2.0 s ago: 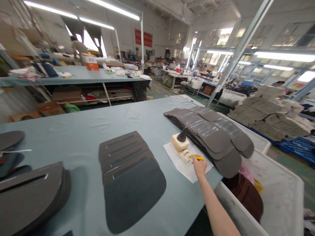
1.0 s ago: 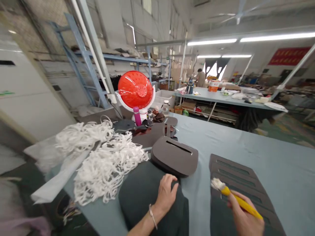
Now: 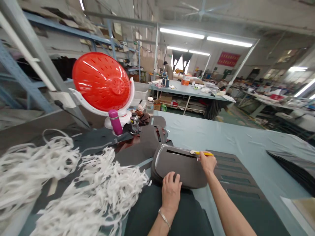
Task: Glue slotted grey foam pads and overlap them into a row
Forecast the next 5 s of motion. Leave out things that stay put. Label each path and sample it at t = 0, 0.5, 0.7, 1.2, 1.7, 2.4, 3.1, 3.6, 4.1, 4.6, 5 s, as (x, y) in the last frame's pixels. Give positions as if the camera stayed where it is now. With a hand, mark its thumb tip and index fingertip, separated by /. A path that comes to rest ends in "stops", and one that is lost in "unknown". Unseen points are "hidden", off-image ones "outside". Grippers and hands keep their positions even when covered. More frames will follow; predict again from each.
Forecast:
yellow-handled glue brush: (203, 153) (218, 193) (176, 192) (216, 187) (204, 164) (213, 163) (223, 188) (225, 195) (250, 206) outside outside
slotted grey foam pad: (180, 165) (180, 165) (180, 165) (180, 165) (180, 165) (180, 165) (175, 166) (181, 163) (214, 201) outside (265, 235)
left hand: (178, 182)/(179, 175) (179, 178)/(179, 173) (165, 162)/(166, 161) (168, 165)/(167, 163) (173, 172)/(173, 164) (174, 173)/(174, 165) (211, 172)/(203, 166) (208, 168)/(203, 171) (240, 214)/(240, 200) (237, 224)/(231, 226) (250, 229)/(237, 225)
right hand: (199, 151)/(198, 152) (215, 190)/(213, 192) (176, 189)/(174, 187) (215, 183)/(214, 182) (200, 161)/(199, 160) (212, 161)/(211, 160) (221, 186)/(216, 180) (220, 192)/(214, 188) (252, 209)/(244, 202) outside (305, 235)/(303, 235)

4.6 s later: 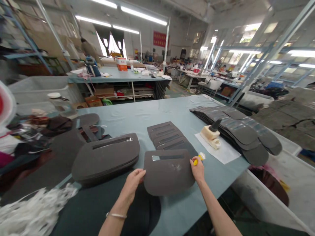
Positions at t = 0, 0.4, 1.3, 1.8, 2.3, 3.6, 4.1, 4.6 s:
yellow-handled glue brush: (198, 159) (202, 147) (200, 145) (200, 145) (199, 145) (199, 143) (201, 147) (166, 170)
slotted grey foam pad: (169, 172) (182, 162) (183, 160) (183, 160) (183, 160) (185, 160) (184, 150) (184, 150)
dark green fabric piece: (91, 211) (91, 211) (91, 211) (91, 211) (91, 211) (91, 211) (137, 196) (148, 198)
left hand: (146, 170)/(146, 174) (168, 165)/(164, 168) (167, 168)/(165, 169) (168, 168)/(166, 168) (168, 168)/(167, 168) (169, 168)/(169, 168) (140, 192)/(135, 194) (143, 193)/(142, 189)
right hand: (190, 159)/(193, 160) (197, 148)/(198, 148) (195, 147)/(197, 147) (196, 147)/(196, 146) (196, 147)/(196, 147) (196, 147)/(196, 146) (195, 152)/(196, 151) (163, 180)/(163, 179)

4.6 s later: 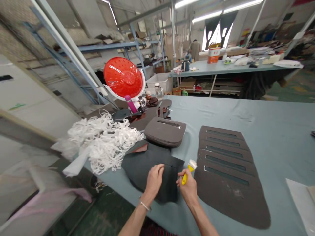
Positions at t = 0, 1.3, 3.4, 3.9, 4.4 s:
yellow-handled glue brush: (188, 172) (250, 205) outside outside (182, 143)
dark green fabric piece: (154, 169) (199, 194) (222, 195) stops
left hand: (162, 169)/(163, 166) (192, 184)/(187, 174) unknown
right hand: (180, 176)/(181, 176) (239, 217)/(235, 205) outside outside (177, 141)/(183, 142)

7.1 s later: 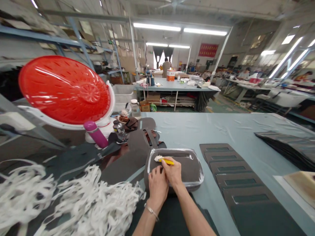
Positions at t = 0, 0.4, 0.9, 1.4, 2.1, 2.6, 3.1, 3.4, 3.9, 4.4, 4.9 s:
yellow-handled glue brush: (165, 161) (176, 155) (207, 160) (208, 167) (204, 174) outside outside outside outside outside outside
slotted grey foam pad: (177, 167) (177, 167) (177, 167) (169, 167) (188, 179) outside outside outside outside outside outside
left hand: (167, 175)/(167, 167) (167, 175)/(167, 168) (170, 170)/(169, 168) (195, 161)/(192, 163) (186, 178)/(186, 177) outside/(210, 225) outside outside outside outside outside
right hand: (168, 160)/(166, 160) (175, 155)/(174, 153) (206, 160)/(205, 158) (203, 169)/(201, 162) (197, 176)/(194, 175) outside outside outside outside outside outside

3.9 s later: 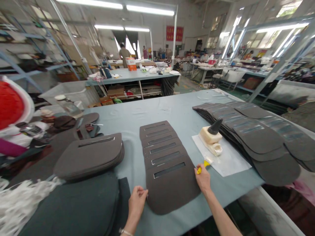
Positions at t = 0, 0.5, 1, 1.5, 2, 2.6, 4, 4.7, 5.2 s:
yellow-handled glue brush: (203, 167) (202, 165) (202, 165) (202, 163) (200, 163) (199, 162) (131, 185) (200, 171) (201, 169)
slotted grey foam pad: (173, 185) (171, 182) (170, 183) (171, 182) (170, 183) (169, 183) (161, 180) stops
dark green fabric piece: (71, 208) (71, 208) (71, 208) (71, 208) (71, 208) (71, 208) (96, 217) (175, 197) (176, 196)
left hand: (148, 188)/(143, 190) (147, 188)/(144, 189) (147, 189)/(144, 190) (147, 188)/(145, 190) (147, 189)/(146, 189) (147, 189)/(146, 188) (75, 218)/(59, 217) (154, 209)/(146, 192) (155, 211)/(156, 199)
right hand: (196, 168)/(197, 167) (196, 168)/(197, 165) (195, 167)/(197, 165) (195, 168)/(197, 165) (194, 167)/(195, 165) (193, 166)/(194, 164) (124, 201)/(125, 200) (198, 182)/(194, 179) (199, 180)/(196, 177)

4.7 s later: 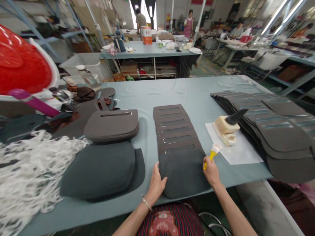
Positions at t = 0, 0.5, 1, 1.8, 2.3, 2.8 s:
yellow-handled glue brush: (211, 156) (211, 155) (168, 139) (86, 104) (131, 107) (90, 128)
dark green fabric piece: (183, 172) (185, 171) (159, 154) stops
left hand: (165, 177)/(159, 163) (166, 179)/(167, 170) (129, 156)/(130, 150) (92, 137)/(91, 130) (91, 134)/(93, 127) (77, 127)/(83, 122)
right hand: (206, 165)/(203, 162) (208, 163)/(205, 161) (163, 142)/(167, 137) (82, 104)/(87, 105) (129, 105)/(132, 107) (88, 125)/(93, 128)

